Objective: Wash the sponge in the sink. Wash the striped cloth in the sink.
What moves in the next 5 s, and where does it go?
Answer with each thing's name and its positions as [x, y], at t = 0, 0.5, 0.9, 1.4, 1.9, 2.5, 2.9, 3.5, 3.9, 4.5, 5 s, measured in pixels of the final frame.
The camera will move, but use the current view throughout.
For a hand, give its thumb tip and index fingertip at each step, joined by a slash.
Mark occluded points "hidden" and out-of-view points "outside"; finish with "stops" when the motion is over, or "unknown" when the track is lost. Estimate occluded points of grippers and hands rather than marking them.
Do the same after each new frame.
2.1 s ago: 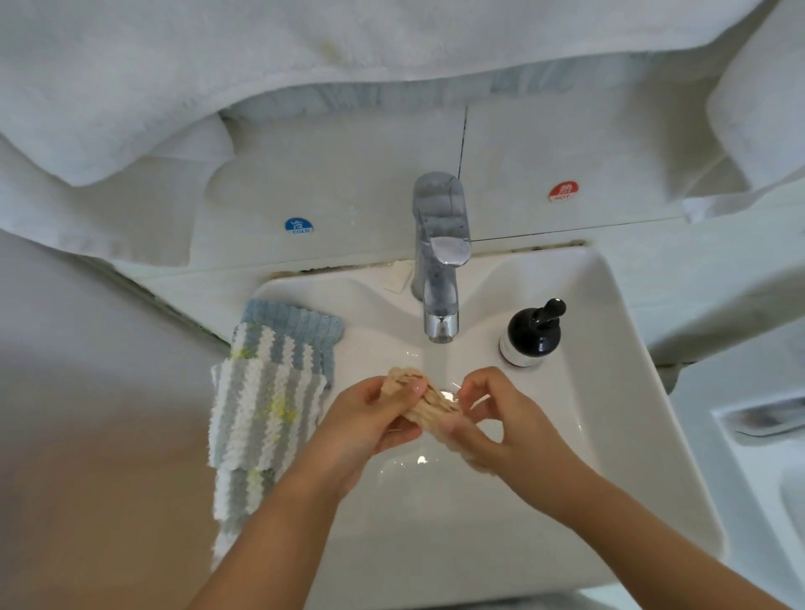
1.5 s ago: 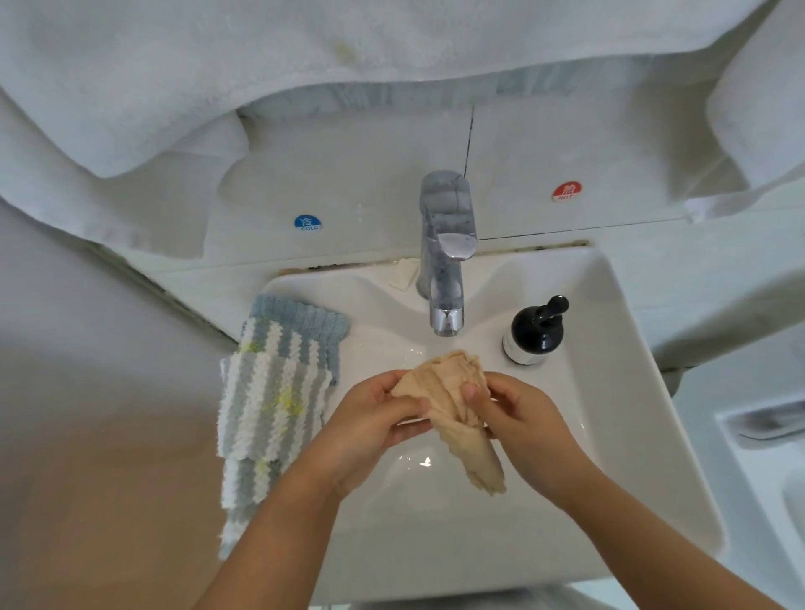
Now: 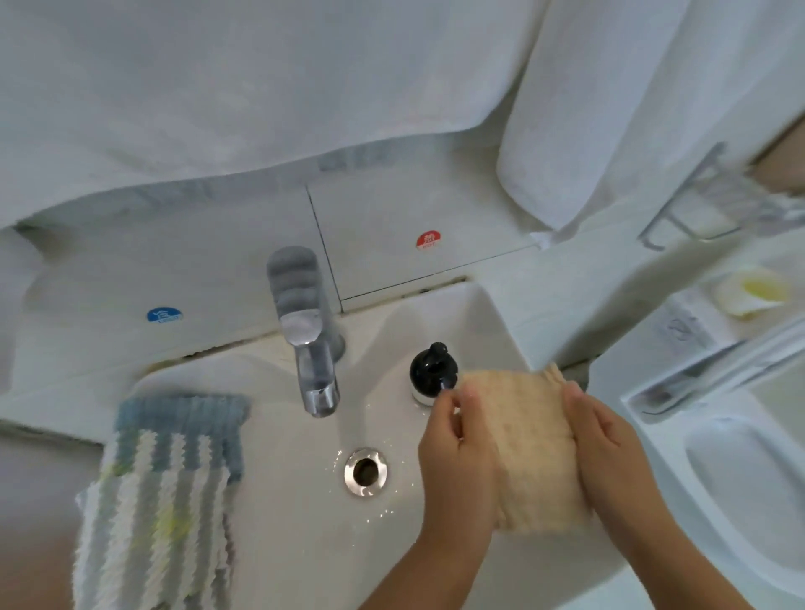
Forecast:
beige sponge: [526, 447] [517, 312] [493, 314] [477, 297] [467, 331] stops
grey and white striped cloth: [153, 538] [153, 538] [153, 538] [153, 538] [153, 538] [164, 519] [155, 525] [181, 531] [313, 496] [345, 467] [359, 463]
chrome faucet lever: [299, 314] [299, 314] [299, 314] [299, 314] [299, 314] [299, 314] [299, 314] [299, 314] [299, 314] [307, 308] [304, 279]
left hand: [472, 389]/[490, 418] [504, 344]/[499, 309] [500, 335]/[475, 315] [507, 293]/[485, 300] [437, 451]/[456, 453] outside/[56, 606] [78, 592]/outside outside/[4, 589] [258, 581]/[231, 463] [308, 526]/[301, 420] [322, 511]/[320, 410]
right hand: [566, 385]/[562, 436] [528, 290]/[526, 298] [505, 303]/[516, 286] [489, 311]/[485, 292] [485, 448]/[465, 441] [150, 480]/[143, 467] [107, 506]/[123, 495] [126, 498]/[132, 482] [305, 469]/[290, 447] [299, 307]/[289, 364] [298, 288]/[282, 332]

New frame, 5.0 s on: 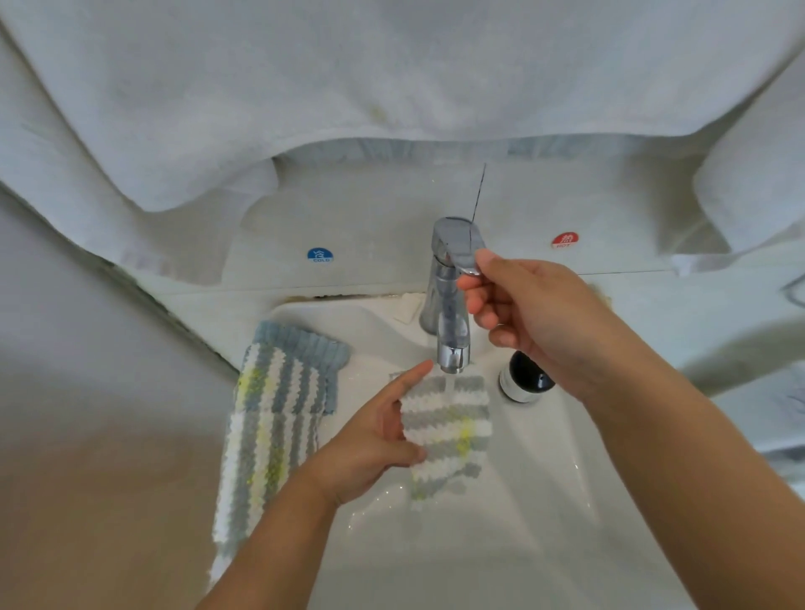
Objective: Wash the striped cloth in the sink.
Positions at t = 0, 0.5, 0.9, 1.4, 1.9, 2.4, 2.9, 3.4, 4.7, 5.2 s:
grey and white striped cloth: [447, 431] [463, 419] [418, 420] [432, 426] [448, 411] [436, 414] [443, 425] [457, 423] [515, 389] [513, 390]
chrome faucet lever: [460, 249] [463, 250] [463, 250] [463, 250] [463, 250] [461, 249] [464, 275] stops
left hand: [426, 457]/[438, 370] [438, 454]/[451, 367] [380, 457]/[397, 367] [396, 472]/[408, 372] [432, 427]/[430, 342] [435, 444]/[429, 354] [443, 452]/[438, 361] [454, 457]/[457, 365] [501, 424]/[512, 343] [498, 424]/[509, 343]
right hand: [477, 252]/[457, 286] [496, 376]/[467, 402] [443, 392]/[428, 397] [460, 391]/[440, 388] [479, 371]/[464, 376] [477, 253]/[465, 309] [467, 298]/[478, 325] [497, 388]/[484, 418] [533, 315]/[509, 321] [532, 311]/[509, 322]

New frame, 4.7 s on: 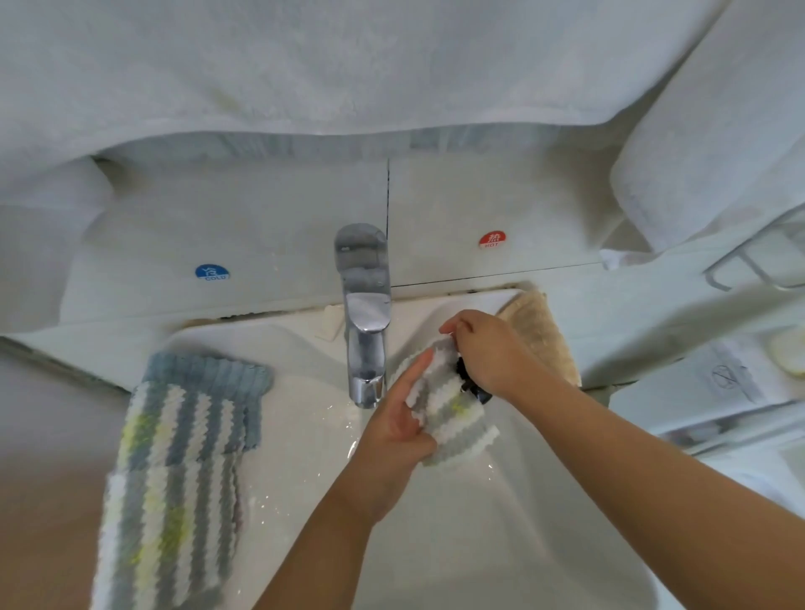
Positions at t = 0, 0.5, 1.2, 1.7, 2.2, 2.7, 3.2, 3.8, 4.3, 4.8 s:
grey and white striped cloth: [450, 405] [448, 405] [437, 419] [394, 453] [367, 467] [346, 486] [351, 501] [363, 494] [369, 500] [352, 489]
left hand: [434, 448]/[442, 357] [431, 448]/[439, 357] [431, 464]/[422, 364] [343, 471]/[356, 438] [322, 437]/[310, 474] [304, 430]/[332, 454] [321, 405]/[347, 443] [334, 401]/[367, 438] [349, 411]/[384, 441] [322, 401]/[362, 426]
right hand: [465, 321]/[442, 329] [464, 316]/[442, 330] [489, 419]/[456, 449] [425, 413]/[398, 413] [401, 404]/[372, 421] [384, 418]/[395, 458] [350, 417]/[342, 463] [364, 413]/[363, 460] [365, 402]/[361, 442] [344, 431]/[346, 475]

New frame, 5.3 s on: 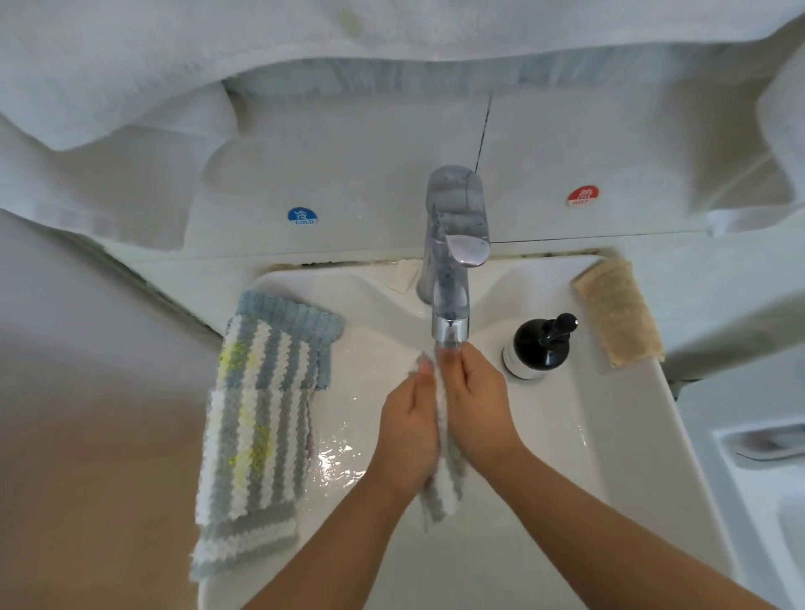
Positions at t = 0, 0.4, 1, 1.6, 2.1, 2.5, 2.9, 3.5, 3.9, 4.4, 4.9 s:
grey and white striped cloth: [444, 447] [444, 444] [443, 440] [449, 440] [437, 422] [429, 406] [428, 437] [440, 427] [437, 422] [449, 428] [435, 429]
left hand: [424, 360]/[455, 394] [418, 354]/[450, 386] [419, 354]/[444, 386] [426, 351]/[453, 382] [416, 410]/[415, 404] [374, 356]/[397, 376] [413, 348]/[438, 389] [418, 351]/[447, 387] [415, 346]/[445, 380] [423, 346]/[453, 379] [410, 338]/[437, 376]
right hand: [441, 341]/[438, 380] [440, 348]/[437, 386] [441, 341]/[441, 377] [445, 339]/[442, 376] [488, 357]/[462, 381] [488, 360]/[467, 373] [431, 354]/[435, 390] [436, 348]/[438, 382] [433, 346]/[436, 379] [447, 340]/[446, 374] [432, 353]/[435, 387]

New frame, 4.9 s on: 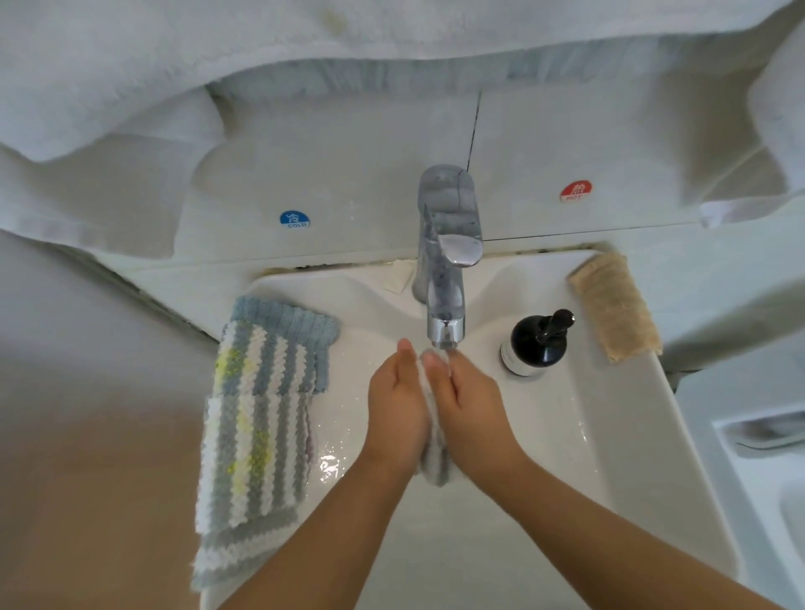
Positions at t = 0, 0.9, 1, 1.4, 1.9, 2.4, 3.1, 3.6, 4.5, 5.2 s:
grey and white striped cloth: [434, 430] [388, 427] [399, 420] [447, 406] [434, 422] [428, 442] [449, 425] [433, 430] [427, 432] [440, 427]
left hand: [406, 339]/[434, 377] [417, 359]/[412, 386] [408, 360]/[406, 386] [405, 375]/[438, 373] [387, 366]/[409, 392] [402, 348]/[432, 390] [426, 349]/[445, 383] [407, 334]/[438, 366] [396, 332]/[427, 370] [423, 342]/[445, 378]
right hand: [428, 354]/[432, 388] [394, 377]/[439, 401] [400, 369]/[425, 401] [462, 347]/[425, 364] [458, 365]/[461, 394] [418, 364]/[419, 409] [439, 338]/[432, 372] [431, 365]/[427, 409] [423, 366]/[420, 409] [442, 355]/[440, 398]

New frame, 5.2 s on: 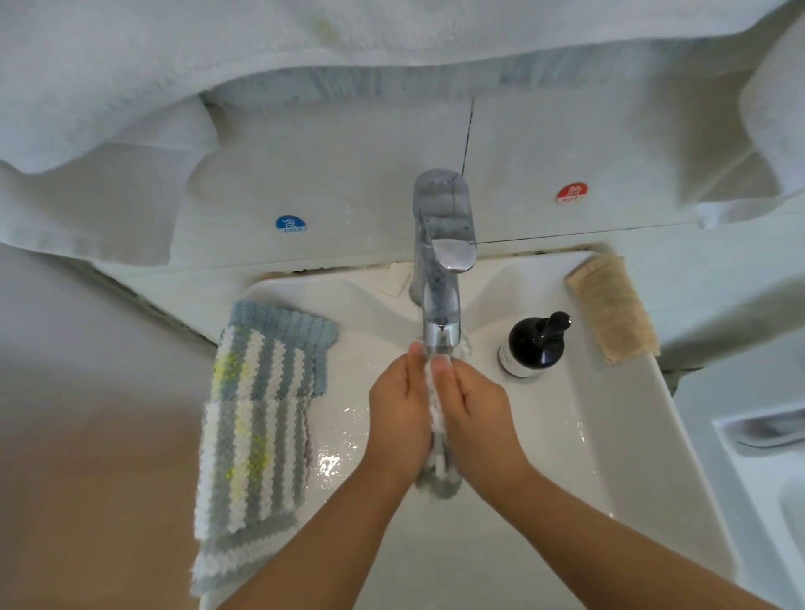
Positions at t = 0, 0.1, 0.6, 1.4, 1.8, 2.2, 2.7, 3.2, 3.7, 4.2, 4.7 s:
grey and white striped cloth: [438, 430] [450, 427] [438, 435] [426, 413] [410, 433] [423, 406] [430, 407] [419, 424] [435, 428] [427, 428] [422, 429]
left hand: [420, 346]/[442, 381] [433, 355]/[454, 388] [420, 353]/[446, 388] [420, 378]/[428, 357] [408, 387]/[416, 388] [376, 406]/[375, 401] [364, 391]/[385, 385] [395, 351]/[418, 390] [412, 351]/[441, 383] [407, 346]/[435, 374] [400, 336]/[432, 364]
right hand: [438, 358]/[436, 402] [447, 341]/[442, 381] [434, 354]/[430, 396] [466, 374]/[468, 345] [426, 383]/[415, 394] [472, 361]/[457, 361] [482, 368]/[475, 366] [413, 356]/[417, 405] [430, 345]/[426, 379] [413, 360]/[420, 401] [414, 356]/[417, 397]

